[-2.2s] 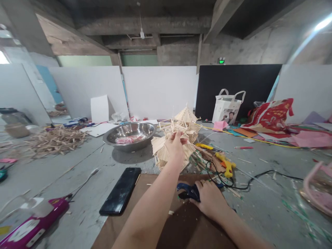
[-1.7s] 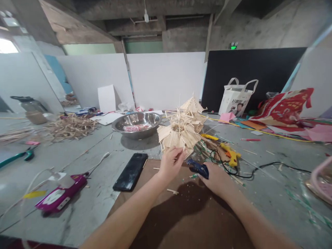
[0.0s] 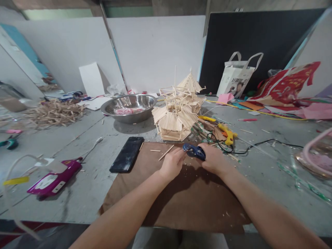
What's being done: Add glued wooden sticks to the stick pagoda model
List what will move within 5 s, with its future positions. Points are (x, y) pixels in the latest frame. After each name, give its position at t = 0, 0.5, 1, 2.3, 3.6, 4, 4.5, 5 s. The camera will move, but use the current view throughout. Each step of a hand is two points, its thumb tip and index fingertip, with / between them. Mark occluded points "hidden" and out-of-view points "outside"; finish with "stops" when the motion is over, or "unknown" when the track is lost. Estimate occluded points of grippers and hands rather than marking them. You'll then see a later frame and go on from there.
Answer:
right hand: (199, 157)/(197, 149) (199, 158)/(199, 153) (199, 157)/(196, 148) (199, 156)/(199, 152) (205, 159)/(201, 156) (204, 156)/(198, 146) (199, 159)/(196, 153) (199, 159)/(196, 152)

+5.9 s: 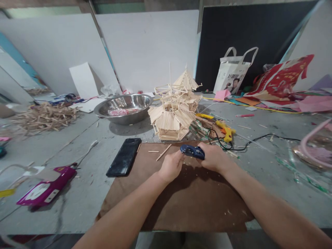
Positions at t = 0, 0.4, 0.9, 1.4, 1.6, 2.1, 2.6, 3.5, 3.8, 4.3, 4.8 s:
blue cutting pliers: (195, 152) (197, 146) (195, 149) (193, 152) (193, 152) (194, 152) (194, 152) (193, 152) (198, 145) (193, 154) (188, 154)
short wooden stick: (184, 153) (187, 151) (184, 151) (183, 152) (183, 152) (183, 152) (183, 152) (182, 153) (184, 151) (180, 136) (182, 106)
left hand: (183, 156)/(186, 159) (185, 155)/(185, 159) (183, 153)/(185, 155) (183, 155)/(186, 154) (183, 155)/(187, 155) (182, 156)/(187, 154) (182, 156)/(187, 154) (185, 155)/(187, 156) (184, 153)/(187, 153) (182, 136)/(184, 143) (179, 99)/(181, 102)
right hand: (199, 157)/(199, 152) (202, 153)/(202, 147) (200, 155)/(197, 148) (199, 158)/(196, 152) (200, 158)/(196, 152) (200, 158)/(197, 152) (199, 157)/(197, 151) (198, 157)/(199, 154) (202, 153)/(201, 147) (190, 163)/(194, 152) (188, 165)/(188, 149)

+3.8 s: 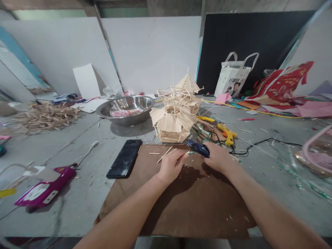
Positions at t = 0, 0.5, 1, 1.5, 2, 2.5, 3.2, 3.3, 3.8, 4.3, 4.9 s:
blue cutting pliers: (200, 148) (195, 157) (190, 157) (191, 153) stops
yellow hot glue gun: (227, 133) (227, 133) (227, 133) (227, 133) (227, 133) (227, 133) (227, 133) (227, 133) (224, 130) (220, 114) (236, 89)
short wooden stick: (186, 154) (182, 138) (185, 108) (181, 107) (178, 108) (178, 101) (178, 98) (178, 98) (183, 100) (180, 103) (185, 103)
left hand: (186, 156)/(189, 155) (185, 138)/(186, 146) (182, 101)/(184, 104) (177, 102)/(179, 107) (173, 101)/(174, 104) (171, 100)/(172, 100) (172, 94)/(176, 96) (172, 94)/(176, 95) (177, 98)/(181, 99) (176, 100)/(179, 104) (184, 104)/(187, 107)
right hand: (204, 155)/(203, 150) (191, 166)/(195, 154) (189, 168)/(190, 151) (184, 109)/(184, 104) (178, 111)/(178, 112) unknown

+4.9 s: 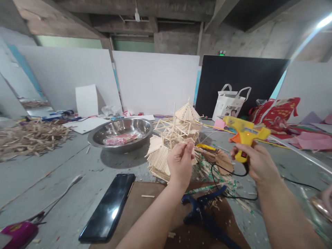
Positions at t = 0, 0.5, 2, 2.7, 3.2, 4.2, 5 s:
yellow hot glue gun: (247, 133) (262, 157) (240, 156) (244, 156) (240, 156) (238, 155) (236, 151)
left hand: (191, 145)/(194, 147) (192, 148)/(195, 143) (193, 148)/(196, 143) (182, 138)/(185, 139) stops
right hand: (236, 145)/(236, 145) (247, 173)/(240, 168) (233, 171)/(234, 177) (237, 170)/(235, 172) (234, 170)/(239, 180) (232, 168)/(234, 177) (234, 162)/(232, 169)

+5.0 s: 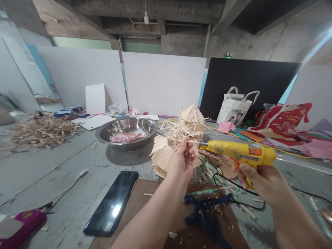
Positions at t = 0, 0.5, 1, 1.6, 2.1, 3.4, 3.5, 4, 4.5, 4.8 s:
yellow hot glue gun: (243, 154) (242, 154) (241, 150) (242, 151) (242, 151) (222, 150) stops
short wooden stick: (196, 142) (196, 143) (191, 140) (188, 138) stops
right hand: (241, 165)/(237, 173) (238, 164)/(236, 172) (236, 160)/(234, 169) (237, 162)/(234, 169) (236, 163)/(233, 169) unknown

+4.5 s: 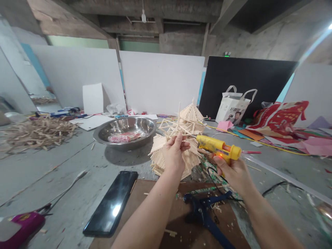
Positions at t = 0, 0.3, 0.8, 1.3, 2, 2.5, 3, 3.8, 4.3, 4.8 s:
yellow hot glue gun: (219, 148) (221, 149) (207, 144) (199, 140) (201, 137) (234, 141) (240, 143) (238, 144) stops
short wooden stick: (187, 136) (187, 137) (180, 138) (180, 137) (180, 137) (187, 135) stops
right hand: (215, 158)/(212, 158) (216, 159)/(214, 161) (205, 156)/(206, 161) (198, 152)/(201, 154) (200, 149)/(203, 154) (227, 154)/(223, 160) (233, 154)/(230, 161) (231, 155)/(236, 173) (231, 156)/(236, 174) (231, 156)/(232, 169)

